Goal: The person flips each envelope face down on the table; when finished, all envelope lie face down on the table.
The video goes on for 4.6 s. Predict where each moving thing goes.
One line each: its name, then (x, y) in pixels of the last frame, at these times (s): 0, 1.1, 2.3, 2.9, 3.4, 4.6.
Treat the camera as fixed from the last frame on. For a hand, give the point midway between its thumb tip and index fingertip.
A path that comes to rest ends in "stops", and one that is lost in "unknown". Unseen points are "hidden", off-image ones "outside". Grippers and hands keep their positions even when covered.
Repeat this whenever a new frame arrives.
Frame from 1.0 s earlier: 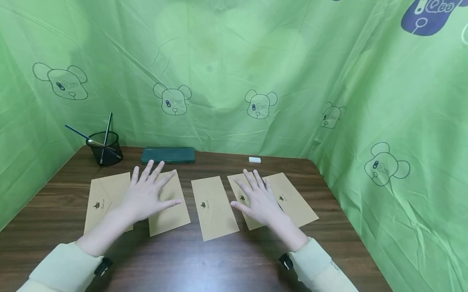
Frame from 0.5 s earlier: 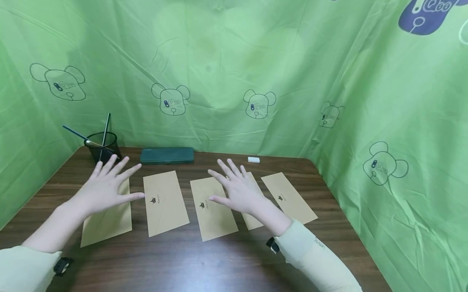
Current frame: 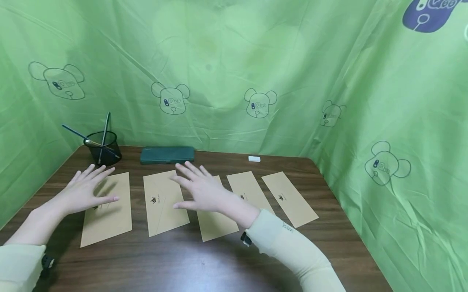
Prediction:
brown paper envelope: (108, 208) (108, 208) (108, 208) (108, 208) (108, 206) (116, 192)
left hand: (110, 182) (97, 193) (93, 191) (90, 190) (92, 186) (100, 160)
right hand: (168, 191) (128, 233) unknown

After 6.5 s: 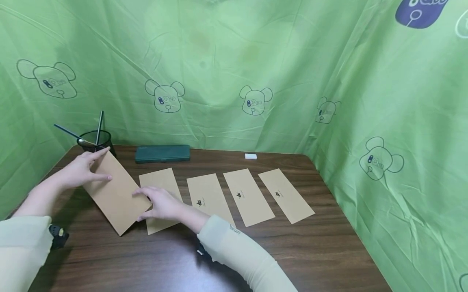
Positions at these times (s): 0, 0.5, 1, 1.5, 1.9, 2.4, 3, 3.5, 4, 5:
brown paper envelope: (116, 191) (112, 204) (111, 211) stops
left hand: (106, 162) (109, 177) (111, 185) (116, 184) (132, 180) (141, 182) (145, 186) (144, 183) (142, 177) (147, 161)
right hand: (130, 209) (128, 219) (129, 230) (135, 228) (150, 223) (167, 224) (175, 221) (175, 221) (173, 220) (154, 211)

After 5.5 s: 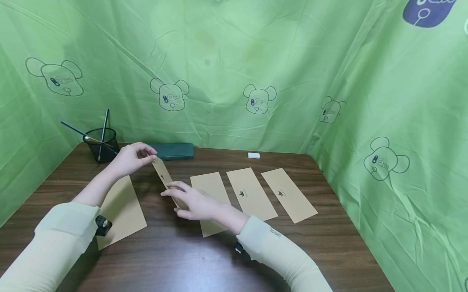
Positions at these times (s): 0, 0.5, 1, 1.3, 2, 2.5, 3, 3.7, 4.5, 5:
brown paper envelope: (168, 182) (172, 183) (169, 182) (169, 183) (170, 188) (168, 195) (168, 199) stops
left hand: (152, 156) (155, 160) (156, 156) (151, 157) (153, 167) (155, 174) (156, 179) (168, 174) (196, 182) (195, 185)
right hand: (165, 203) (174, 194) (179, 191) (181, 192) (184, 199) (182, 209) (183, 212) (194, 208) (225, 218) (228, 220)

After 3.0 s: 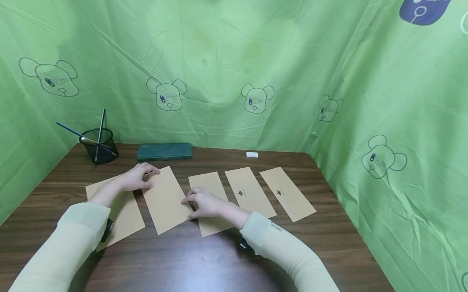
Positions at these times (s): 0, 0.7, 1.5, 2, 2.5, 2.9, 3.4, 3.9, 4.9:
brown paper envelope: (212, 203) (212, 203) (212, 203) (212, 203) (212, 203) (212, 203) (212, 203) (214, 202) (214, 192)
left hand: (154, 180) (166, 174) (194, 182) (193, 185) (194, 188) (195, 187) (195, 182) (199, 179) (201, 162)
right hand: (181, 213) (192, 208) (224, 218) (227, 220) (228, 221) unknown

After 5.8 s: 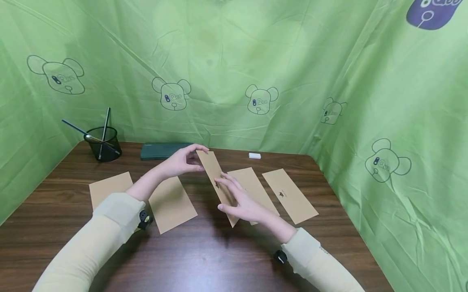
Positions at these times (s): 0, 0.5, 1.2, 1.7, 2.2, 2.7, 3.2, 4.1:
brown paper envelope: (220, 187) (220, 191) (221, 184) (223, 183) (221, 188) (216, 192) (216, 197) (215, 201)
left hand: (204, 160) (203, 160) (200, 156) (196, 160) (199, 170) (195, 177) (193, 187) (194, 186)
right hand: (215, 193) (219, 194) (229, 187) (234, 183) (228, 187) (224, 193) (224, 197) (227, 199)

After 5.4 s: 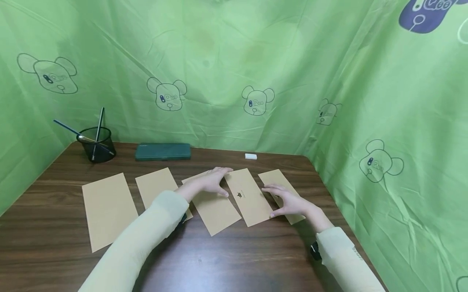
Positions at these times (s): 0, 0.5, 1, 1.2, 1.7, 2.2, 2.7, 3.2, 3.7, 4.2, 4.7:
brown paper envelope: (249, 196) (249, 196) (248, 196) (249, 197) (254, 198) (258, 196) (261, 197) (261, 191) (263, 189) (261, 191) (258, 197)
left hand: (230, 182) (227, 183) (227, 182) (227, 180) (228, 179) (234, 177) (237, 174) (239, 165) (237, 169) (234, 176) (232, 184)
right hand: (266, 204) (266, 208) (265, 209) (265, 209) (262, 206) (256, 200) (258, 197) (265, 187) (271, 184) (270, 186) (265, 194)

